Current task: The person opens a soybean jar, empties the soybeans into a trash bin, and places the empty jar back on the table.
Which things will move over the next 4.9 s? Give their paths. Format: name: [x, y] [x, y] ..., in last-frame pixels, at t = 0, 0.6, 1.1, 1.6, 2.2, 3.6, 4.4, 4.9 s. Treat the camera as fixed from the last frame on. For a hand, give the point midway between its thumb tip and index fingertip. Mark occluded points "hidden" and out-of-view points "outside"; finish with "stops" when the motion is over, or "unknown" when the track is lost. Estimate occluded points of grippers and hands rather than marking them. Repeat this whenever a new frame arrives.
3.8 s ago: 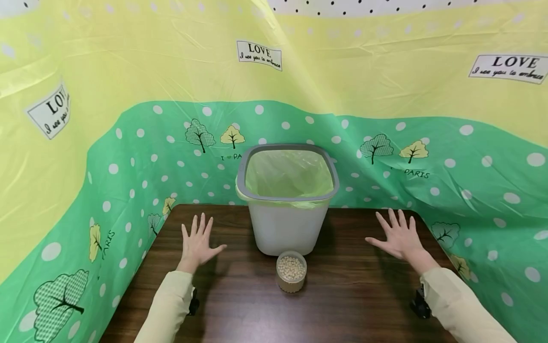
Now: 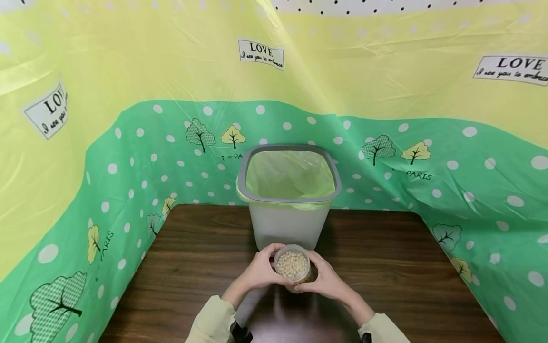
clear plastic jar: [293, 270] [294, 249] [297, 243] [298, 249] [302, 241] [299, 242] [301, 247] [302, 252]
round translucent jar lid: [292, 263] [292, 246] [292, 239] [294, 242] [297, 237] [295, 236] [297, 241] [297, 244]
yellow soybeans: [292, 266] [292, 248] [294, 241] [295, 244] [298, 240] [296, 239] [298, 243] [298, 248]
left hand: [299, 265] [295, 246] [296, 240] [294, 242] [295, 240] [290, 238] [293, 238] [293, 241]
right hand: [302, 269] [303, 251] [303, 242] [305, 246] [308, 243] [305, 242] [307, 246] [307, 250]

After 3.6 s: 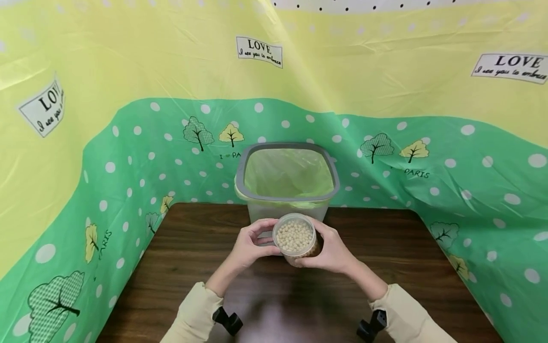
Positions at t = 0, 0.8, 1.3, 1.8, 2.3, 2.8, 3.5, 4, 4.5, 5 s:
round translucent jar lid: [294, 234] [296, 239] [296, 242] [293, 238] [296, 231] [297, 236] [298, 233] [297, 239] [295, 230] [277, 226]
left hand: [289, 236] [292, 237] [292, 240] [292, 239] [294, 234] [296, 236] [296, 235] [296, 238] [294, 230] [276, 228]
right hand: [303, 240] [306, 244] [306, 248] [304, 244] [306, 237] [306, 241] [308, 239] [308, 247] [308, 239] [316, 239]

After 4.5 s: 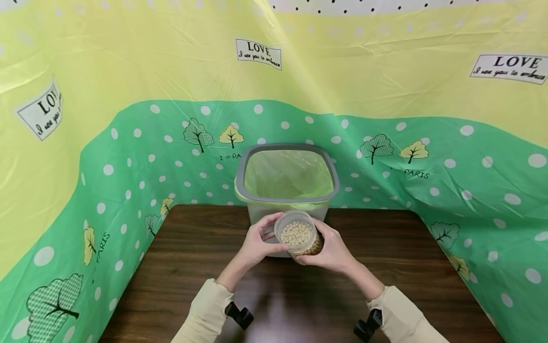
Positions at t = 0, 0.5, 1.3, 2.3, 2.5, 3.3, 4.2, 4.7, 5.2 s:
clear plastic jar: [301, 238] [308, 240] [318, 244] [320, 248] stops
round translucent jar lid: [295, 231] [277, 227] [231, 246] [227, 270] stops
yellow soybeans: [297, 235] [305, 237] [316, 240] [318, 243] stops
left hand: [294, 231] [276, 228] [233, 249] [230, 275] [230, 276] [230, 275] [235, 215] [249, 183] [252, 181]
right hand: [308, 239] [315, 239] [327, 244] [328, 246] stops

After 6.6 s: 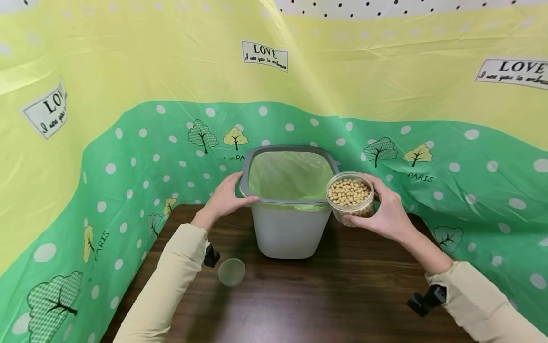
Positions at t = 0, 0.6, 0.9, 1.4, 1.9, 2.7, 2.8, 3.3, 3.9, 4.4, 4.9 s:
clear plastic jar: [352, 197] [357, 166] [349, 163] [345, 162] [341, 161] [339, 159] [339, 160] [339, 158] [335, 157] stops
yellow soybeans: [349, 193] [355, 167] [347, 165] [342, 164] [336, 164] [333, 164] [334, 163] [333, 163] [330, 161] [330, 162] [327, 165]
right hand: [363, 196] [369, 167] [361, 163] [357, 164] [353, 163] [351, 161] [351, 160] [351, 160] [347, 159] stops

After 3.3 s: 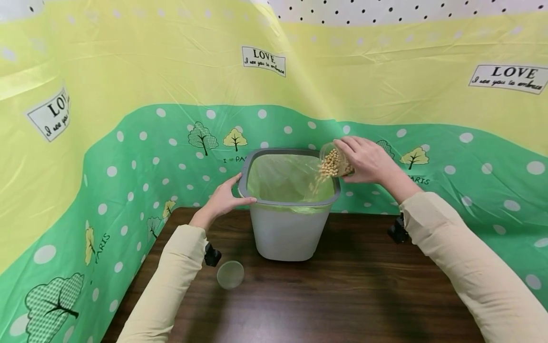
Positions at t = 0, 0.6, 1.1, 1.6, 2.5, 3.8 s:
clear plastic jar: [337, 160] [332, 158] [331, 157] [329, 158] [324, 160] [340, 150]
right hand: [348, 161] [344, 161] [343, 159] [340, 161] [333, 159] [350, 152]

